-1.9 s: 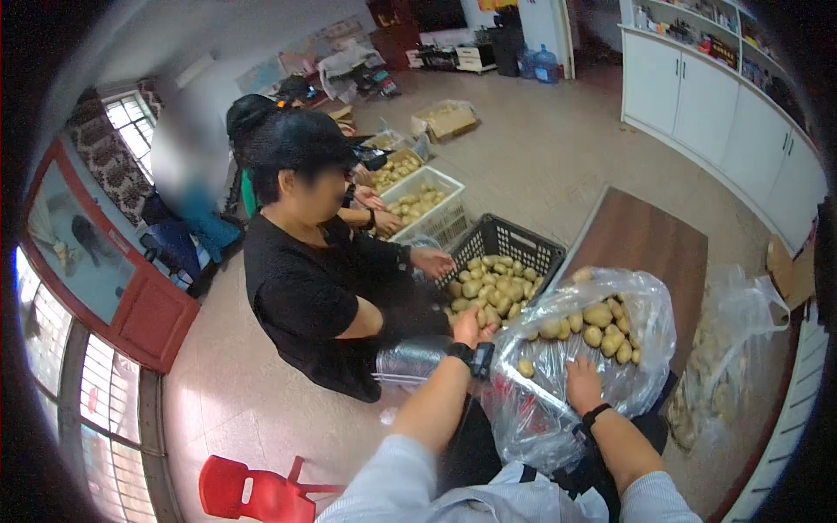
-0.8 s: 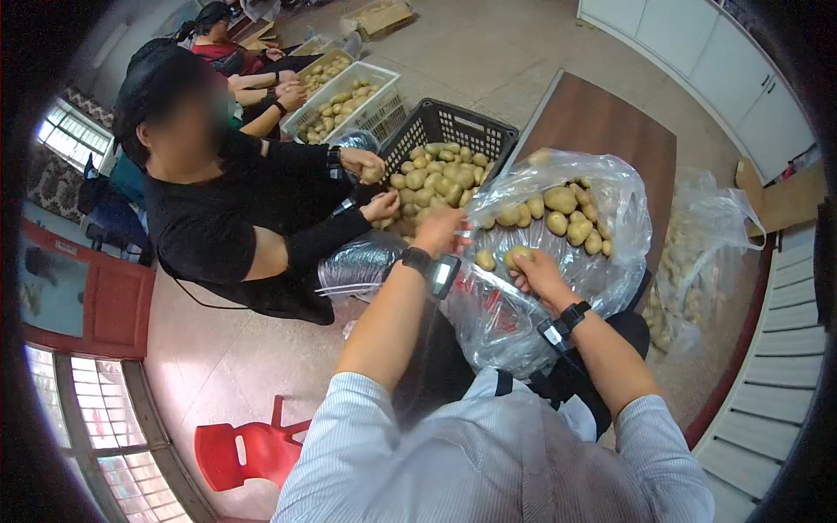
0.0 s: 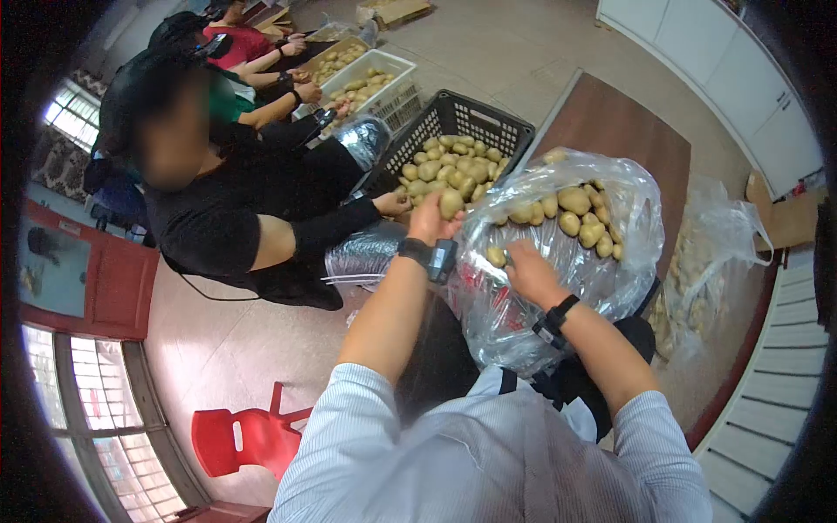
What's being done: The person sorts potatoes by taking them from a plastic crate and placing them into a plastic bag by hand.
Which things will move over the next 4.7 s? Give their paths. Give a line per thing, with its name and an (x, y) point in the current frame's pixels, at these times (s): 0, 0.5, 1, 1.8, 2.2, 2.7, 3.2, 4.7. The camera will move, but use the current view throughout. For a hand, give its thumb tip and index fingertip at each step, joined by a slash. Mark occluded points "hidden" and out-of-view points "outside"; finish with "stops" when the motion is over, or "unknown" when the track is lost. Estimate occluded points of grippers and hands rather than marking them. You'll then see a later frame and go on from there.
small yellow potato: (496, 255) (510, 263) (524, 271) (495, 232) (460, 207) (445, 206) hidden hidden
yellow potato: (519, 212) (519, 212) (519, 212) (519, 212) (519, 212) (519, 212) (497, 215) hidden
left hand: (436, 186)/(452, 192) (426, 196)/(434, 199) (432, 204)/(435, 205) (486, 215)/(490, 225) (458, 192)/(468, 199) (436, 195)/(441, 198) (492, 203)/(493, 207) (486, 214)/(486, 217)
right hand: (515, 267)/(510, 250) (507, 270)/(499, 257) (524, 279)/(529, 272) (498, 233)/(494, 237) (521, 230)/(530, 217) (523, 223)/(530, 200) (506, 223)/(506, 208) (549, 272)/(540, 256)

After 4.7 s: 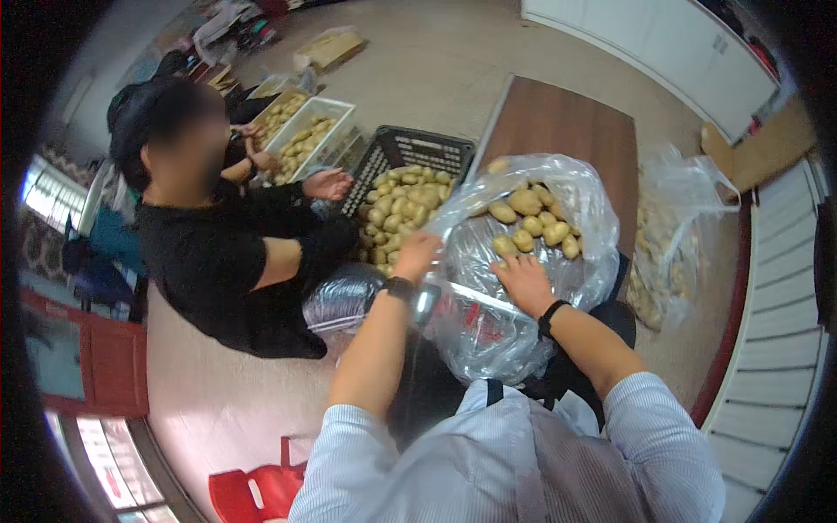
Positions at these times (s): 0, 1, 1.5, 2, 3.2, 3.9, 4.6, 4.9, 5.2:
oval yellow potato: (504, 246) (467, 267) (461, 254) (392, 236) hidden hidden hidden hidden hidden
round yellow potato: hidden (533, 277) (533, 277) hidden (490, 267) (415, 235) (389, 240) hidden hidden
left hand: (438, 238)/(440, 241) (468, 245)/(468, 260) (459, 240)/(464, 248) (383, 231)/(390, 226) (433, 234)/(438, 236) (404, 224)/(415, 225) (386, 233)/(387, 239) (402, 244)/(383, 244) (376, 234)/(381, 238)
right hand: (511, 279)/(499, 265) (468, 265)/(465, 269) (481, 264)/(484, 270) (528, 280)/(529, 263) (492, 256)/(486, 264) (499, 263)/(498, 248) (511, 263)/(503, 250) (508, 262)/(503, 253) (509, 271)/(505, 264)

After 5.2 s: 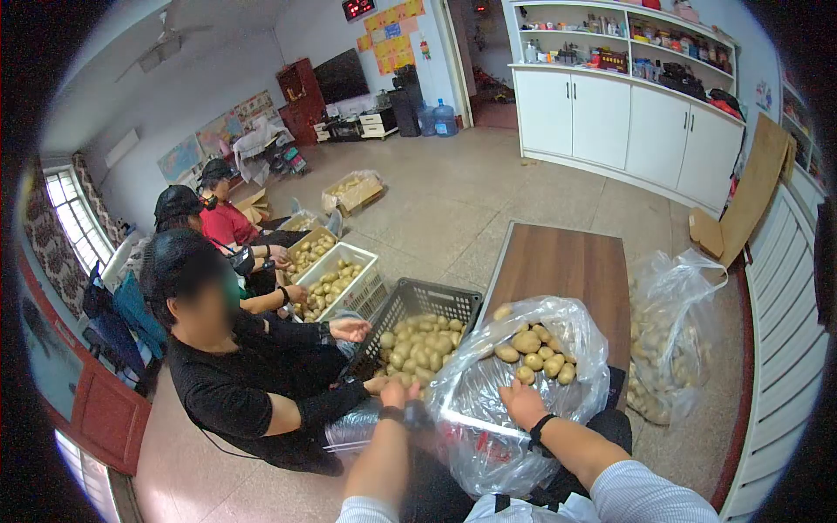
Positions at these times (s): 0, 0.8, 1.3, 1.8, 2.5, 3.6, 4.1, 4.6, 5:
yellow potato: (524, 375) (505, 401) (458, 396) (412, 382) hidden hidden hidden hidden hidden
round yellow potato: (534, 361) (534, 361) (534, 361) (534, 361) (534, 361) (534, 361) (534, 361) (506, 382) (505, 382)
left hand: (397, 372)/(401, 376) (436, 372)/(439, 372) (459, 378)/(465, 383) (403, 372)/(409, 369) (409, 379)/(409, 377) (449, 381)/(450, 385) (449, 379)/(450, 381) (458, 375)/(460, 379) (460, 377)/(463, 382)
right hand: (512, 399)/(509, 394) (504, 409)/(506, 399) (463, 388)/(463, 390) (504, 437)/(517, 427) (521, 443)/(524, 440) (510, 449)/(511, 446) (510, 432)/(517, 425) (511, 402)/(506, 390) (514, 404)/(505, 395)

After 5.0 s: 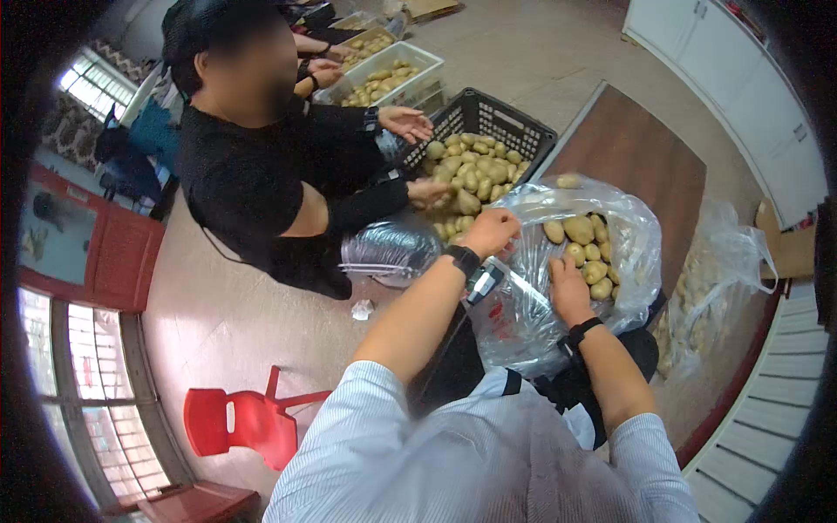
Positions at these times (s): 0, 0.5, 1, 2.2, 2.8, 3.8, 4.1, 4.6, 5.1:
round yellow potato: (574, 254) (552, 266) (529, 249) (455, 204) (450, 201) hidden hidden hidden hidden
left hand: (518, 223)/(518, 230) (523, 225)/(521, 232) (536, 235)/(540, 241) (445, 195)/(450, 192) (451, 196)/(454, 194) (441, 191)/(444, 188) (355, 186)/(400, 175) (472, 182)/(476, 200) (502, 189)/(513, 224)
right hand: (560, 277)/(555, 262) (556, 264)/(549, 256) (540, 236)/(529, 244) (582, 280)/(594, 262) (578, 285)/(593, 264) (577, 283)/(596, 261) stops

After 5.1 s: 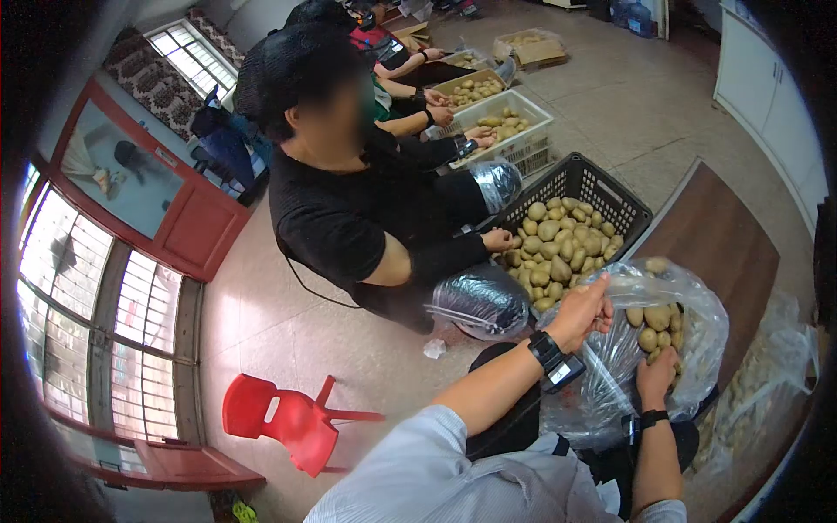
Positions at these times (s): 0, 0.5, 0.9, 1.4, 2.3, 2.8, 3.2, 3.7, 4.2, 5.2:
oval yellow potato: hidden hidden hidden hidden hidden (647, 361) (663, 344) (634, 339) (621, 297) (551, 260)
left hand: (604, 274)/(607, 308) (619, 289)/(613, 319) (690, 433)/(687, 436) outside (637, 323)/(636, 323) (637, 329)/(634, 328) (636, 329)/(631, 324) (641, 321)/(636, 328) (621, 280)/(627, 285) (550, 255)/(550, 250)
right hand: (646, 364)/(668, 345) (647, 363)/(670, 345) (640, 364)/(659, 344) (646, 363)/(666, 347) (642, 365)/(659, 350) (641, 365)/(656, 351) (658, 351)/(656, 341) (644, 330)/(630, 340) (650, 346)/(653, 342) (653, 372)/(673, 358)

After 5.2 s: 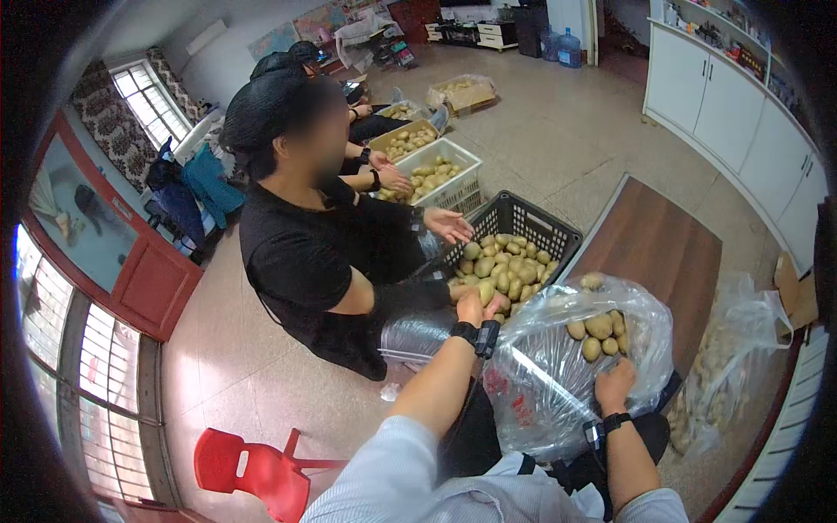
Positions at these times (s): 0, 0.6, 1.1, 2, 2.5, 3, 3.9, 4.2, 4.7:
oblong yellow potato: hidden hidden (602, 370) (574, 356) (566, 335) (517, 293) (494, 293) (492, 294) (485, 293)
left hand: (484, 288)/(483, 283) (474, 284)/(478, 287) (469, 289)/(479, 290) (550, 314)/(549, 315) (566, 323)/(568, 330) (511, 283)/(515, 284) (488, 289)/(490, 287) (485, 291)/(486, 290) (486, 307)/(477, 297)
right hand: (604, 376)/(622, 359) (603, 380)/(609, 367) (598, 372)/(605, 362) (583, 348)/(572, 357) (574, 336)/(571, 337) (608, 356)/(621, 343) (614, 356)/(635, 336) (622, 348)/(642, 330) (618, 340)/(631, 324)

